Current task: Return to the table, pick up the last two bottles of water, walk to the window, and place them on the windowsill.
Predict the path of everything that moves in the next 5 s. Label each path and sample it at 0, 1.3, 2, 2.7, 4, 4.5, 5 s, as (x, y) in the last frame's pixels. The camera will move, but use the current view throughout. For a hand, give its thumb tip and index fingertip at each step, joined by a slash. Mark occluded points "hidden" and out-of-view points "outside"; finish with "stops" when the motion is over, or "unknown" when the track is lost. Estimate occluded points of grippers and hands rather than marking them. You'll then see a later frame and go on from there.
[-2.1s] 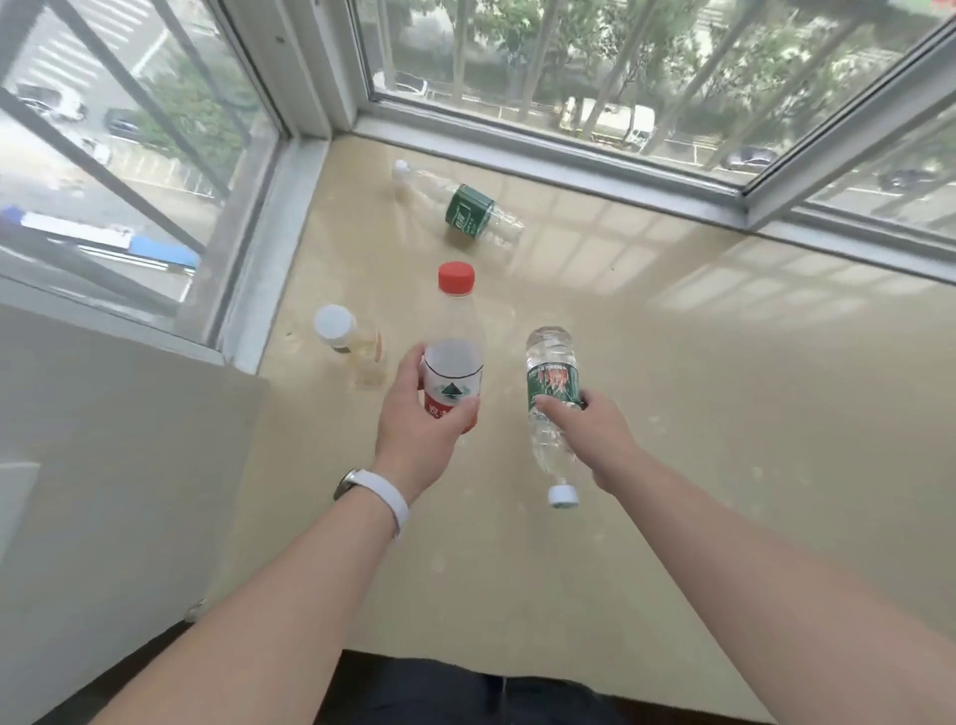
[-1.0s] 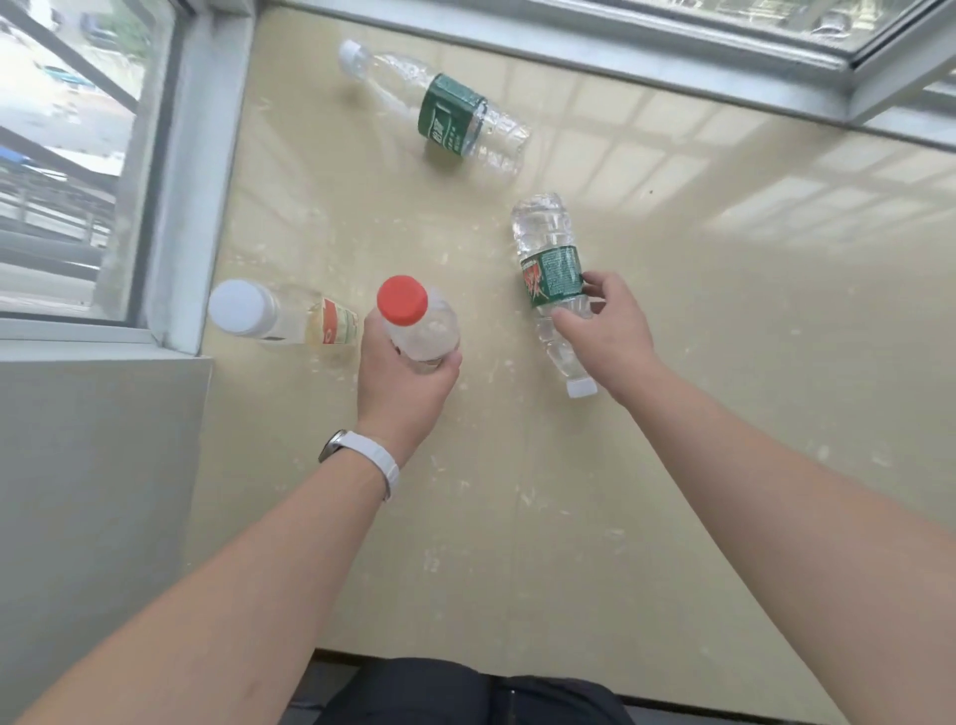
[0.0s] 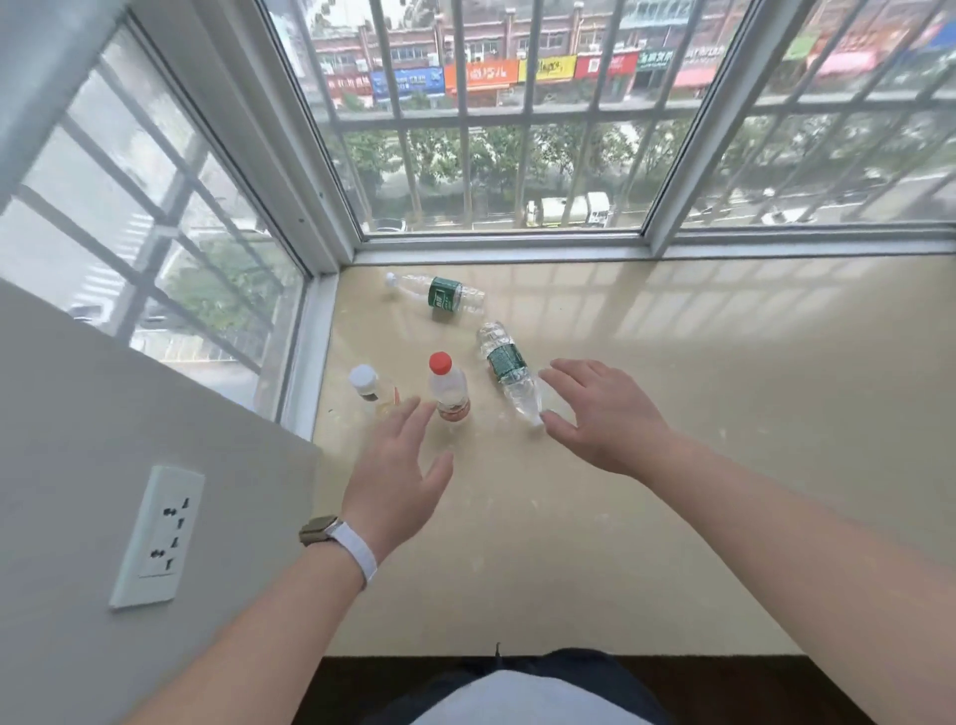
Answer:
left hand: (448, 450)/(432, 406) (844, 681)/(873, 599) outside outside outside unknown
right hand: (547, 413)/(543, 373) outside outside unknown

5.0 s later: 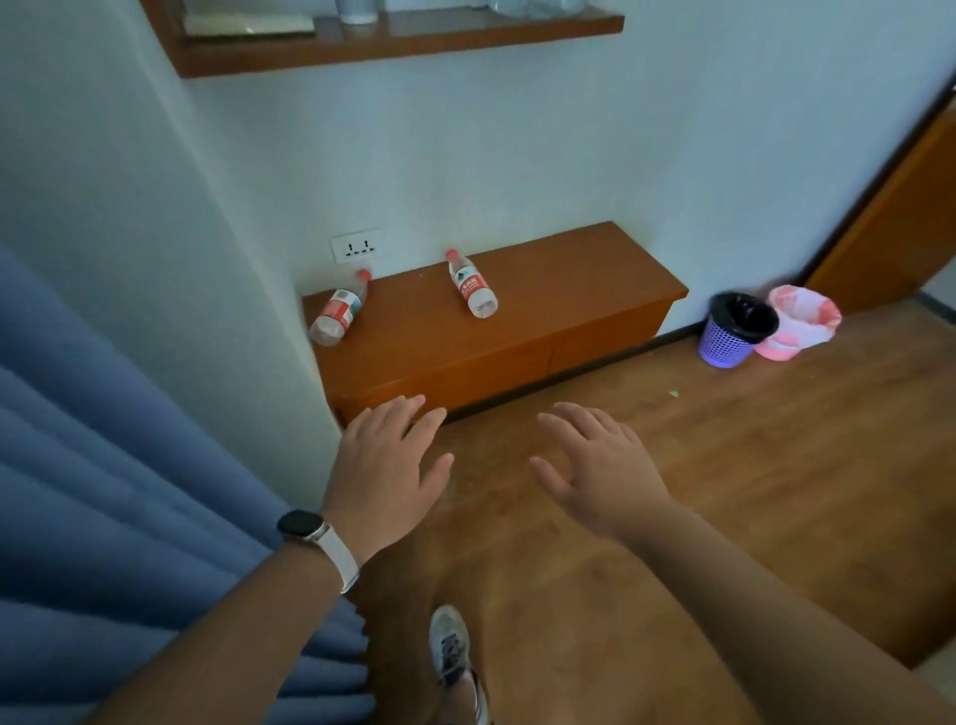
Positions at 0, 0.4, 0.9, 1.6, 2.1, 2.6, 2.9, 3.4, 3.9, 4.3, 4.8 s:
red-capped water bottle: (339, 311) (339, 311) (339, 311) (339, 311) (349, 307) (359, 320) (359, 314) (357, 302) (369, 280) (329, 327) (297, 483)
red-capped water bottle: (472, 286) (472, 286) (472, 286) (472, 286) (470, 283) (471, 291) (470, 290) (445, 269) (438, 240) (388, 259) (338, 361)
left hand: (451, 459)/(436, 417) (420, 337)/(409, 315) (409, 291)/(397, 278) (389, 273)/(373, 267) (364, 289)/(348, 286) (373, 305)/(357, 305) (373, 297)/(355, 295) (375, 278)/(357, 282) (395, 244)/(373, 255) (373, 279)/(338, 295) (358, 410)/(323, 431)
right hand: (529, 456)/(533, 408) (474, 325)/(484, 298) (463, 278)/(468, 262) (465, 260)/(464, 253) (462, 269)/(473, 263) (459, 283)/(473, 283) (458, 283)/(469, 281) (440, 261)/(444, 258) (443, 233)/(435, 229) (409, 250)/(385, 242) (378, 350)/(339, 340)

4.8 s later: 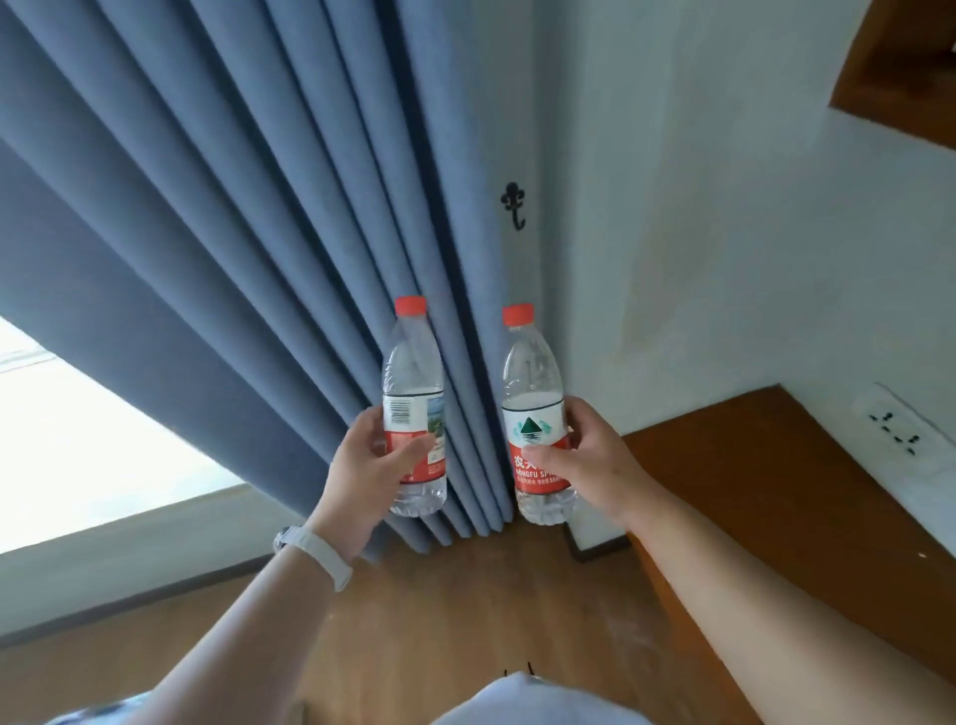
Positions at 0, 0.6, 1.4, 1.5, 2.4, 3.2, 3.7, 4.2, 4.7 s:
red-capped water bottle: (414, 413) (108, 510) outside outside outside outside outside outside outside
red-capped water bottle: (535, 420) (220, 476) (44, 470) (40, 443) outside outside outside outside outside
left hand: (433, 440)/(412, 413) (75, 541)/(62, 517) outside outside outside outside outside outside outside
right hand: (522, 453)/(532, 410) (193, 519)/(201, 478) (15, 498)/(31, 463) (17, 467)/(26, 437) outside outside outside outside outside

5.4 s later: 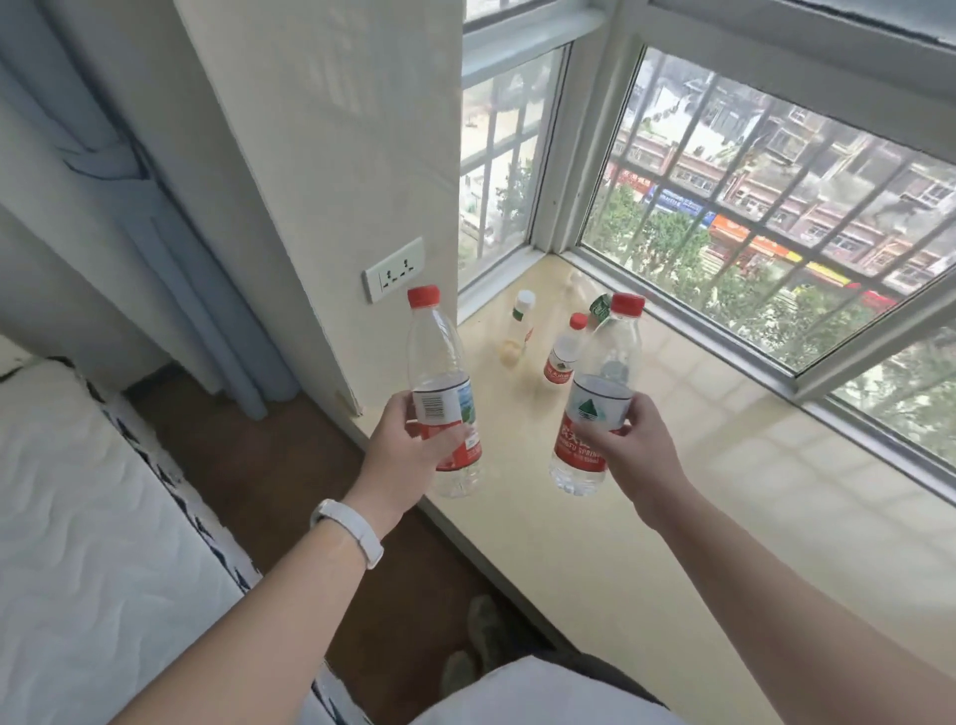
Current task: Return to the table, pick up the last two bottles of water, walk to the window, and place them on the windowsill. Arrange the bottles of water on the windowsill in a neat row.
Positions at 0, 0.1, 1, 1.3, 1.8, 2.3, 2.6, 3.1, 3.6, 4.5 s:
red-capped water bottle: (442, 396) (457, 378) (503, 313) (494, 324) (495, 343) stops
red-capped water bottle: (599, 399) (605, 386) (591, 350) (560, 352) (543, 363) (539, 390) stops
left hand: (467, 426)/(440, 400) (480, 409)/(454, 383) (511, 345)/(497, 326) (498, 355)/(488, 333) (499, 364)/(492, 342) (495, 371)/(491, 346) (497, 376)/(493, 347) (489, 316)/(489, 285) (583, 278)/(593, 268) (590, 309)/(617, 300)
right hand: (572, 423)/(598, 400) (577, 409)/(604, 387) (563, 364)/(594, 356) (533, 363)/(565, 355) (518, 372)/(548, 370) (518, 393)/(544, 392) (522, 392)/(550, 389) (553, 393)/(581, 384) (609, 370)/(624, 364) (600, 385)/(628, 382)

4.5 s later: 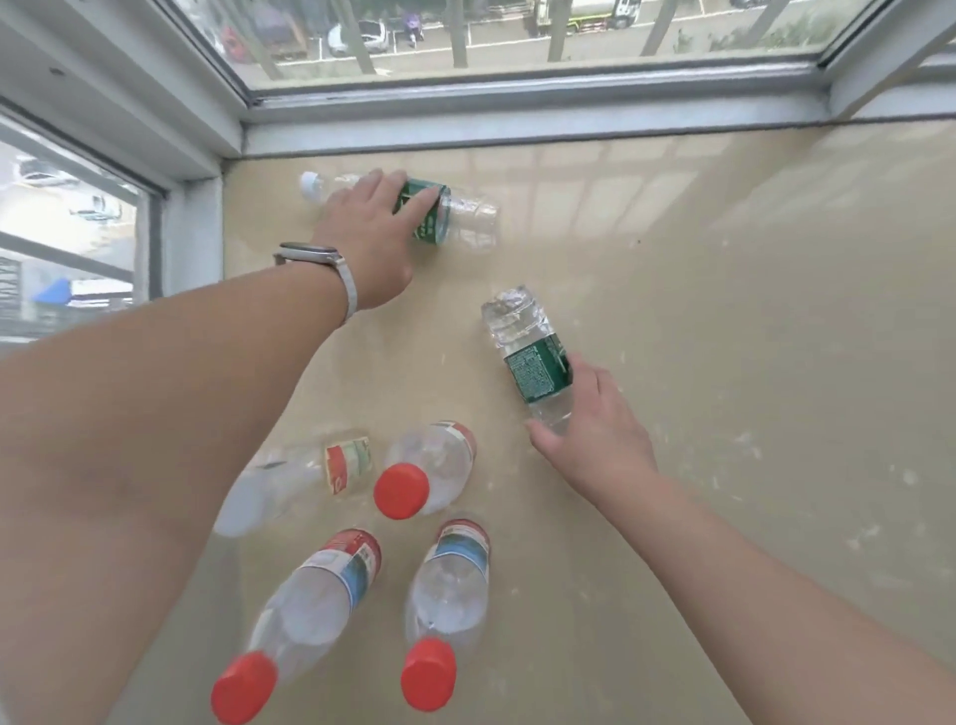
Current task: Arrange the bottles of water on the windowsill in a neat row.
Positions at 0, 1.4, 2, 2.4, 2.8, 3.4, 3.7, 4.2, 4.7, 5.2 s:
water bottle with green and red label: (538, 366) (636, 453) outside outside outside outside outside outside outside outside
green-label water bottle: (414, 209) (330, 221) hidden outside outside outside outside outside outside outside
left hand: (394, 257)/(422, 190) (323, 397)/(208, 231) unknown
right hand: (532, 418)/(568, 355) (662, 579)/(713, 497) outside outside outside outside outside outside outside outside

